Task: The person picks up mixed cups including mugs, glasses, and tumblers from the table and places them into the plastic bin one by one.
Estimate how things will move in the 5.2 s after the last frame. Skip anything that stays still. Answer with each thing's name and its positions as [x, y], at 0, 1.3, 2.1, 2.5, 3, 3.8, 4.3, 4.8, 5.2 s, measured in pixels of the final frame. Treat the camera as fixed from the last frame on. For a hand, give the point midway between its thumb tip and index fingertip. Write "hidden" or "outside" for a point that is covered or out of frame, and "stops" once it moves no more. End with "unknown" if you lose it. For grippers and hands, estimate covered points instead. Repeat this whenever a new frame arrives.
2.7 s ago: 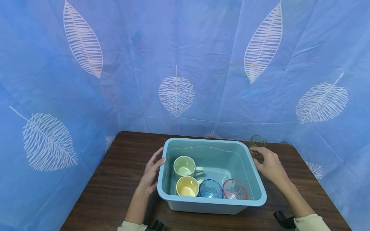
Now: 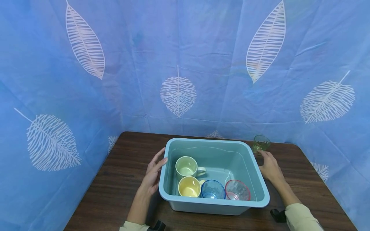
right hand: [259, 157] [261, 158] [267, 156] [269, 154] [271, 153] [269, 149] stops

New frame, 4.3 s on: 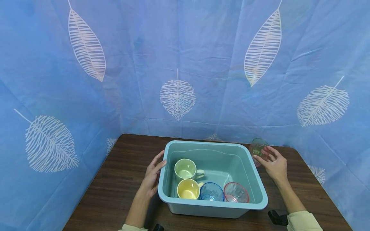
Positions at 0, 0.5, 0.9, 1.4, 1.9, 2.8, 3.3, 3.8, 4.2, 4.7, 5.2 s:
clear pink tumbler: [258, 155] [258, 154] [258, 155] [258, 153] [259, 154] [259, 151] [260, 150] [261, 148] [262, 146] [262, 145] [262, 142]
right hand: [266, 151] [266, 150] [265, 150] [267, 149] [268, 148] [269, 146] [270, 145] [272, 143] [274, 141] [274, 140] [274, 137]

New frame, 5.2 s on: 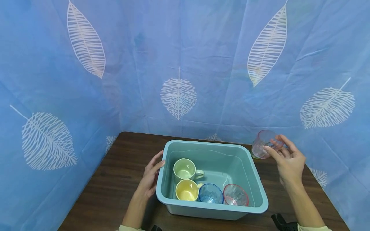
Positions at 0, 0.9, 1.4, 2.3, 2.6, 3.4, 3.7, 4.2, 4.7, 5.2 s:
clear pink tumbler: [264, 144] [258, 144] [254, 145] [248, 147] [246, 148] [238, 155] [237, 154] [237, 156] stops
right hand: [277, 140] [272, 140] [267, 142] [261, 144] [258, 145] [248, 151] [247, 151] [245, 152] [240, 155] [240, 156]

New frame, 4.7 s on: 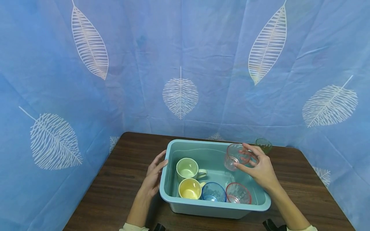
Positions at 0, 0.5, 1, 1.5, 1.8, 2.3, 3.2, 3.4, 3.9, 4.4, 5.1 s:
clear pink tumbler: [236, 157] [238, 157] [231, 159] [229, 159] [228, 161] [224, 164] [219, 167] [219, 168] [219, 171] stops
right hand: [243, 153] [242, 155] [236, 155] [235, 157] [232, 158] [229, 163] [223, 167] [223, 168] [224, 171] [224, 163] [224, 161]

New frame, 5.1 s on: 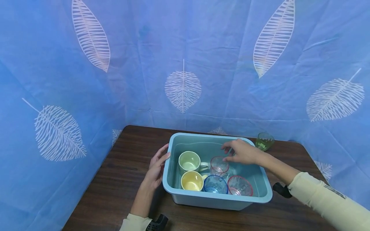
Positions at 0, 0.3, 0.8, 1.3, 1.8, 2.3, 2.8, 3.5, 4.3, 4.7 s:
right hand: [226, 155] [229, 153] [236, 151] [241, 148] [247, 145] [254, 142] [262, 143] [262, 145] [263, 146] [266, 146]

